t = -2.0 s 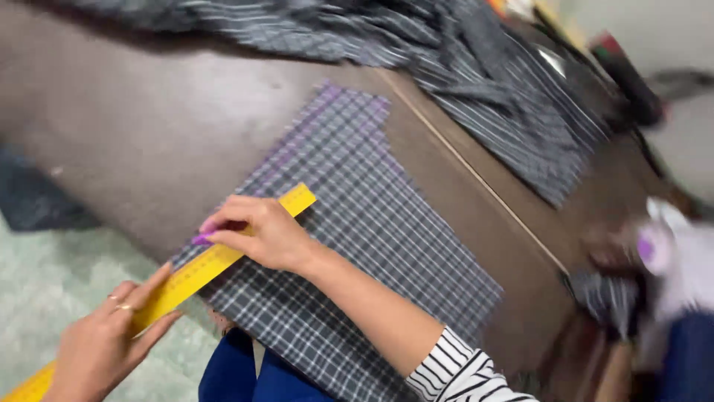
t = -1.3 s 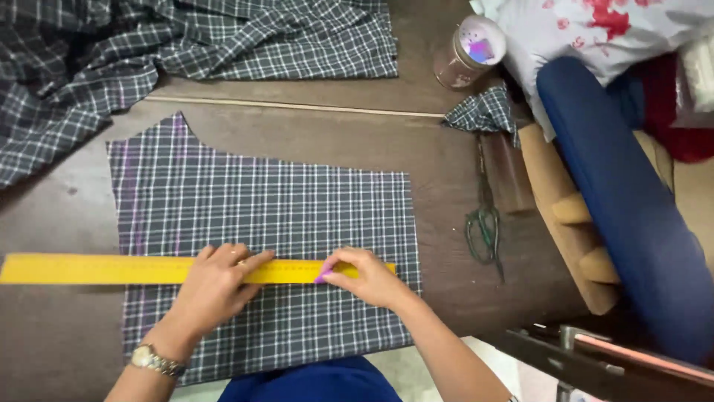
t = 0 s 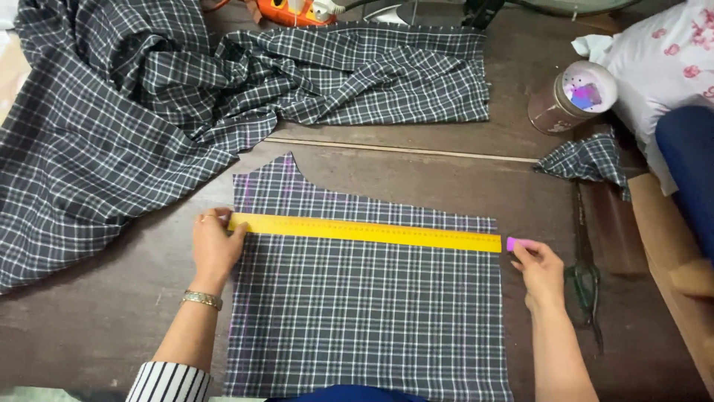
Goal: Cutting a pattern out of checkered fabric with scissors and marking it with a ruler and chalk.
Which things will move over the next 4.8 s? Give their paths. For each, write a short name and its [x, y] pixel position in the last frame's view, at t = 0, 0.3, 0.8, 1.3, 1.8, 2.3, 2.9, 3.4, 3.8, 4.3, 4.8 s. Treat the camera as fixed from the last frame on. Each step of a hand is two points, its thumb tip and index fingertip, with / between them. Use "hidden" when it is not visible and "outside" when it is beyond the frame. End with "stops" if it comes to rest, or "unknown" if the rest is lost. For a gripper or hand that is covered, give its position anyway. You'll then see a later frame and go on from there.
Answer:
yellow ruler: [366, 232] [369, 233] [369, 233] [336, 230] [300, 228] [195, 241] [169, 234] [173, 232] stops
purple tailor's chalk: [514, 243] [511, 245] [509, 245] [487, 222] [420, 196] [293, 170] [294, 132] [288, 138] [272, 151] [249, 169] [248, 168]
left hand: [245, 229]/[229, 214] [237, 226]/[226, 224] [234, 218]/[222, 215] [327, 240]/[325, 219] [324, 220]/[325, 220] [263, 225]/[269, 200] [234, 213]/[238, 193] stops
right hand: [514, 245]/[518, 243] [513, 248]/[517, 244] [514, 244]/[515, 244] [492, 222]/[491, 221] [420, 198]/[418, 197] [295, 169]/[295, 166] [294, 131]/[293, 127] [291, 138]/[286, 133] [274, 153]/[270, 150] [250, 173]/[247, 173] [250, 172]/[247, 173]

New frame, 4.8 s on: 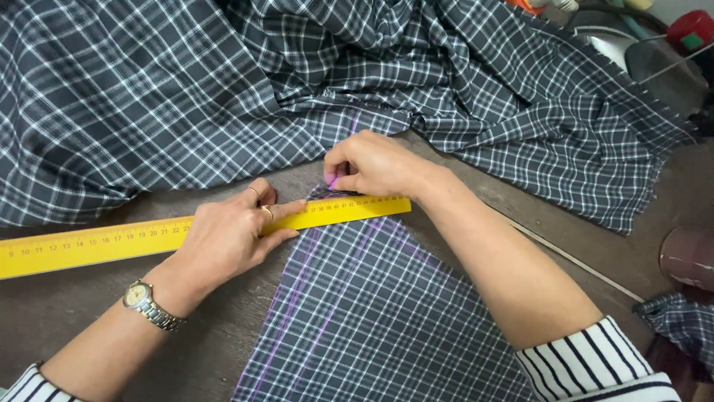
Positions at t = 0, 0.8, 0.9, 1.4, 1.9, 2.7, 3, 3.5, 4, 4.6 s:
yellow ruler: [203, 231] [199, 229] [200, 220] [193, 117] [202, 109] [217, 97] [218, 99] stops
purple tailor's chalk: [334, 181] [409, 164] [405, 161] [362, 164] [347, 169] [346, 177] [336, 184] [336, 183] [333, 182] [327, 182]
left hand: [292, 235]/[302, 207] [290, 239]/[302, 208] [300, 247]/[320, 212] [270, 193]/[302, 174] [258, 190]/[293, 168] [258, 182]/[299, 168] stops
right hand: [335, 190]/[329, 187] [411, 173]/[411, 166] [403, 165]/[402, 161] [358, 168]/[362, 165] [342, 170]/[347, 171] [342, 179]/[345, 181] [334, 185]/[337, 186] [334, 186]/[337, 186] [331, 185]/[334, 186] [326, 184]/[329, 187]

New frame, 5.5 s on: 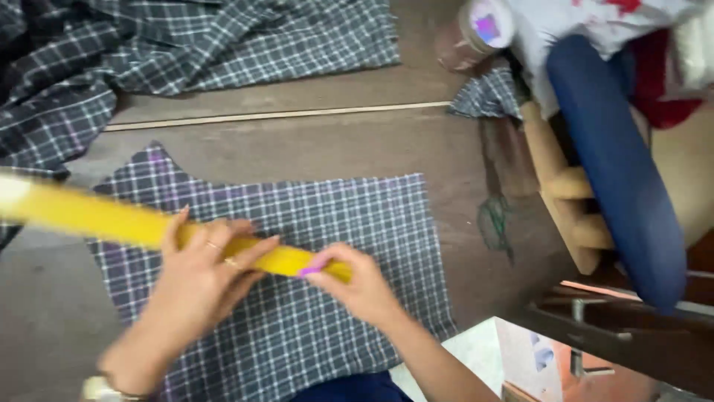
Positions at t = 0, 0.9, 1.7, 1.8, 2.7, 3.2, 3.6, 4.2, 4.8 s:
yellow ruler: [167, 231] [464, 177] [471, 177] [470, 175] [293, 274] [282, 239] [280, 234] [278, 233] [254, 229]
purple tailor's chalk: [309, 270] [498, 249] [510, 239] [511, 238] [411, 226] [450, 149] [433, 166] [391, 181] [441, 163]
cut checkered fabric pattern piece: [279, 285] [276, 295] [284, 303] [294, 306] [306, 289] stops
left hand: [254, 282]/[272, 242] [420, 347]/[421, 319] [295, 284]/[291, 273] [318, 287]/[314, 276] [363, 267]/[375, 238] [346, 231]/[353, 209] [344, 228]/[350, 207] [343, 228]/[347, 206] [321, 235]/[326, 212]
right hand: [312, 276]/[313, 272] [495, 250]/[498, 250] [506, 241]/[511, 240] [508, 240]/[514, 239] [415, 231]/[414, 222] [451, 151]/[454, 142] [436, 169]/[434, 161] [393, 185]/[392, 184] [446, 166]/[441, 162]

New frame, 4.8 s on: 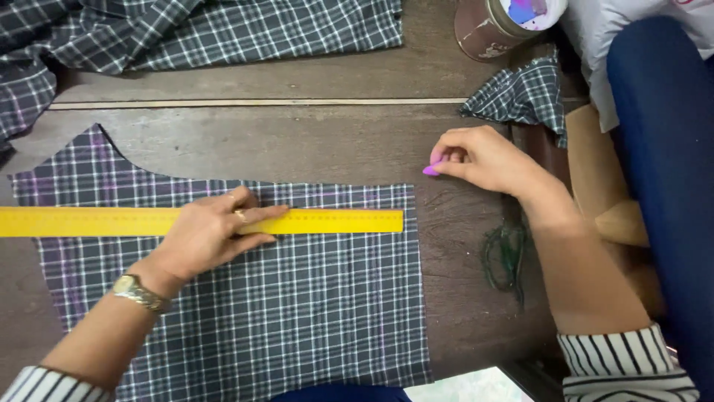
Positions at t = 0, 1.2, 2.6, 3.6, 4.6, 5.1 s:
yellow ruler: [190, 221] [161, 205] [138, 210] [53, 208] [34, 205] [21, 190]
purple tailor's chalk: [431, 170] [374, 182] [274, 185] [293, 184] [190, 181] [220, 184]
left hand: [272, 236]/[284, 210] [239, 224]/[252, 198] [231, 228]/[244, 202] [143, 228]/[155, 192] [147, 228]/[158, 199] [129, 222]/[142, 192]
right hand: [435, 174]/[431, 168] [381, 185]/[375, 179] [279, 189]/[276, 186] [293, 191]/[294, 190] [196, 189]/[194, 185] [225, 191]/[220, 187]

